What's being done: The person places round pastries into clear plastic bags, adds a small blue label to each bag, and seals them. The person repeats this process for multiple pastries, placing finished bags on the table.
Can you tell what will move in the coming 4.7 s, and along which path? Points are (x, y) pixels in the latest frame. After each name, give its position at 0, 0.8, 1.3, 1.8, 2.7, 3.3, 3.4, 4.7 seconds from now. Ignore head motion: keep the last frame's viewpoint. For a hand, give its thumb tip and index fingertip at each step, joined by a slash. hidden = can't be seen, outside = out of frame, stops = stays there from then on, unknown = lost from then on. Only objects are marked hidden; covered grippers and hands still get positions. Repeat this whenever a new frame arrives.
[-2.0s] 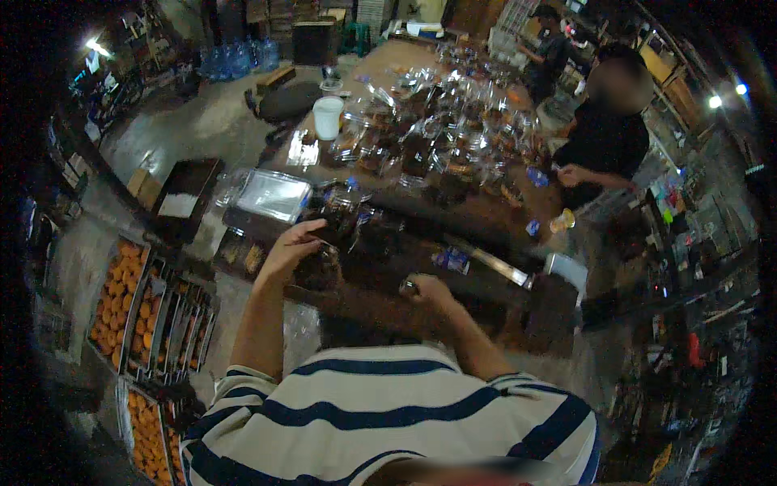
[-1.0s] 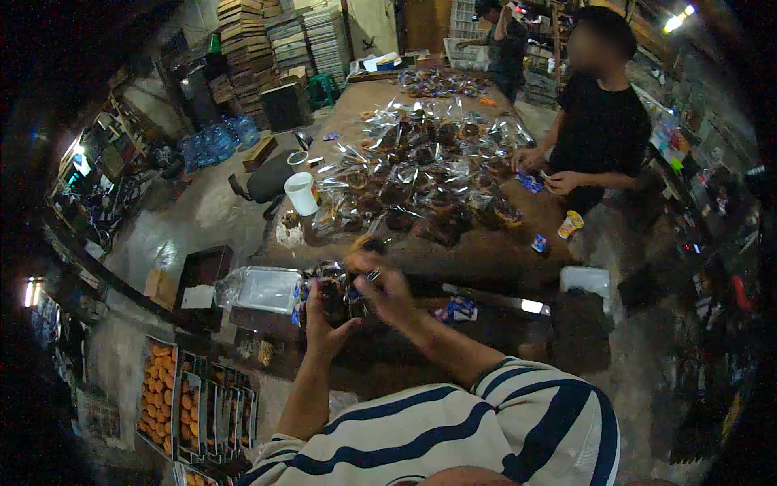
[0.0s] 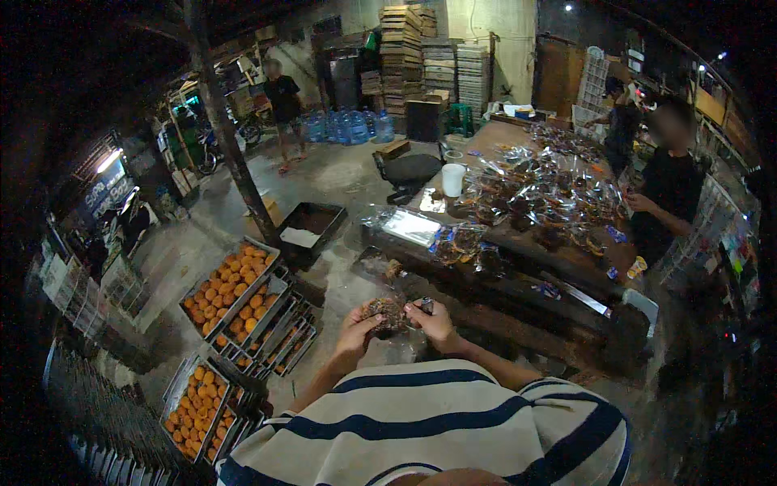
small metal and orange stapler: (424, 305) (481, 302) (510, 257) (505, 247) (515, 291) (551, 299) (549, 300) (536, 246)
round chocolate pastry in clear bag: (387, 317) (447, 307) (489, 260) (482, 261) (494, 308) (518, 286) (517, 285) (470, 232)
left hand: (383, 318)/(388, 305) (442, 298)/(446, 289) (484, 252)/(484, 250) (469, 243)/(475, 244) (498, 286)/(495, 276) (519, 272)/(518, 274) (517, 271)/(516, 272) (479, 236)/(469, 226)
right hand: (408, 304)/(409, 312) (467, 301)/(464, 305) (500, 252)/(497, 255) (497, 245)/(496, 247) (504, 290)/(506, 288) (549, 303)/(551, 299) (550, 305)/(551, 300) (527, 244)/(537, 244)

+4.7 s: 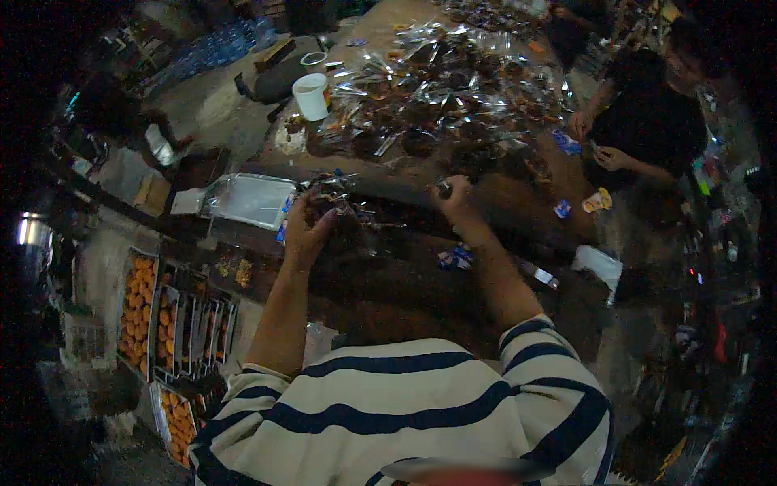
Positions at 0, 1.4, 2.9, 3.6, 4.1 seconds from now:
small metal and orange stapler: (443, 188) (442, 271) (419, 290) (469, 248) (426, 288)
round chocolate pastry in clear bag: hidden (357, 309) (378, 329) (397, 286) (364, 349)
small blue label: hidden hidden hidden (446, 238) (379, 303)
left hand: (335, 214)/(323, 192) (355, 266)/(368, 248) (387, 302)/(380, 263) (400, 259)/(401, 246) (376, 310)/(373, 302)
right hand: (428, 189)/(445, 184) (409, 270)/(410, 266) (398, 296)/(408, 289) (448, 251)/(453, 243) (400, 279)/(401, 286)

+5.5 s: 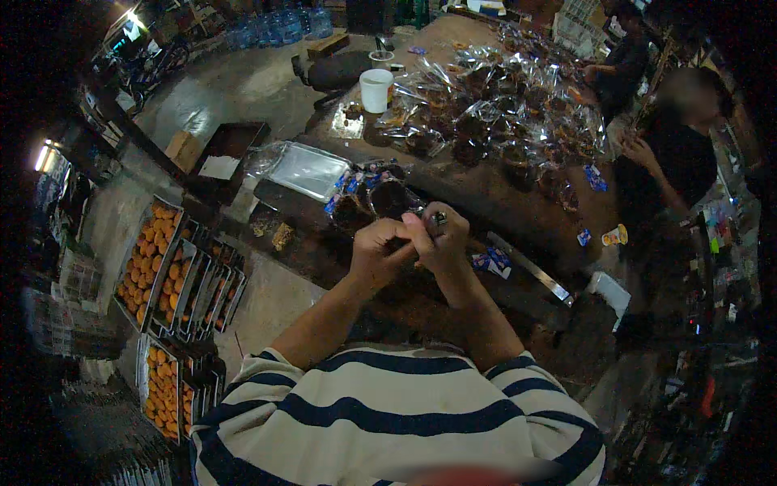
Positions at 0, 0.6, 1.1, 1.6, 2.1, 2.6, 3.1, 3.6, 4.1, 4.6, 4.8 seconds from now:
small metal and orange stapler: (437, 221) (451, 239) (450, 208) (449, 176) (464, 251) (489, 228) (483, 248) (465, 278) (515, 237) (489, 256) (477, 264)
round chocolate pastry in clear bag: (396, 253) (352, 246) (340, 195) (365, 197) stops
round chocolate pastry in clear bag: hidden hidden (452, 158) (405, 182) (406, 251) (450, 226) (447, 262) (418, 312) (455, 265) (443, 254) (436, 266)
small blue label: hidden (362, 228) (353, 183) hidden hidden hidden hidden hidden hidden hidden hidden
left hand: (416, 243)/(411, 234) (348, 214)/(356, 216) (343, 205)/(328, 185) (411, 230)/(382, 189) (400, 250)/(410, 225) (430, 201)/(442, 200) (451, 240)/(430, 185) (416, 277)/(410, 252) (462, 247)/(464, 241) (443, 229)/(445, 228) (438, 244)/(439, 242)
right hand: (407, 214)/(424, 224) (447, 231)/(445, 241) (449, 180)/(443, 171) (427, 188)/(424, 168) (437, 247)/(442, 239) (480, 222)/(485, 213) (462, 251)/(459, 237) (434, 278)/(435, 271) (494, 244)/(496, 236) (498, 260)/(498, 254) (501, 263)/(500, 257)

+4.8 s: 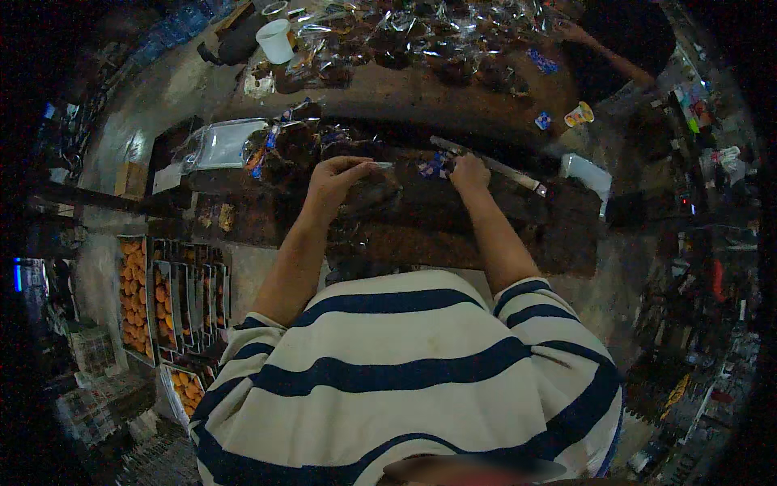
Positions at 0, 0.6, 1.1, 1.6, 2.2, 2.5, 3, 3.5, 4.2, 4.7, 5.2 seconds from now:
small metal and orange stapler: (410, 174) (369, 217) (400, 150) (480, 145) (446, 228) (402, 288) (463, 251) (382, 203) (470, 263) (520, 253) (517, 261)
round chocolate pastry in clear bag: (373, 190) (338, 252) (377, 214) (341, 155) (367, 218) (323, 289) (334, 252) (323, 266) (285, 229) (294, 133) (291, 136)
small blue label: (444, 168) (340, 223) (338, 169) (338, 124) (356, 175) (310, 252) (313, 209) (294, 210) (282, 211) hidden hidden
left hand: (367, 166)/(370, 163) (337, 234)/(336, 217) (388, 189)/(386, 180) (328, 131)/(331, 124) (341, 188)/(334, 193) (301, 263)/(292, 272) (306, 213)/(292, 235) (332, 226)/(316, 227) (267, 218)/(269, 191) (310, 148)/(286, 119) (347, 229)/(355, 213)
right hand: (457, 167)/(455, 161) (355, 229)/(356, 216) (370, 157)/(386, 159) (465, 140)/(457, 155) (405, 221)/(429, 206) (358, 283)/(382, 274) (531, 237)/(446, 211) (307, 197)/(338, 178) (460, 253)/(454, 258) (502, 246)/(504, 255) (500, 256)/(506, 265)

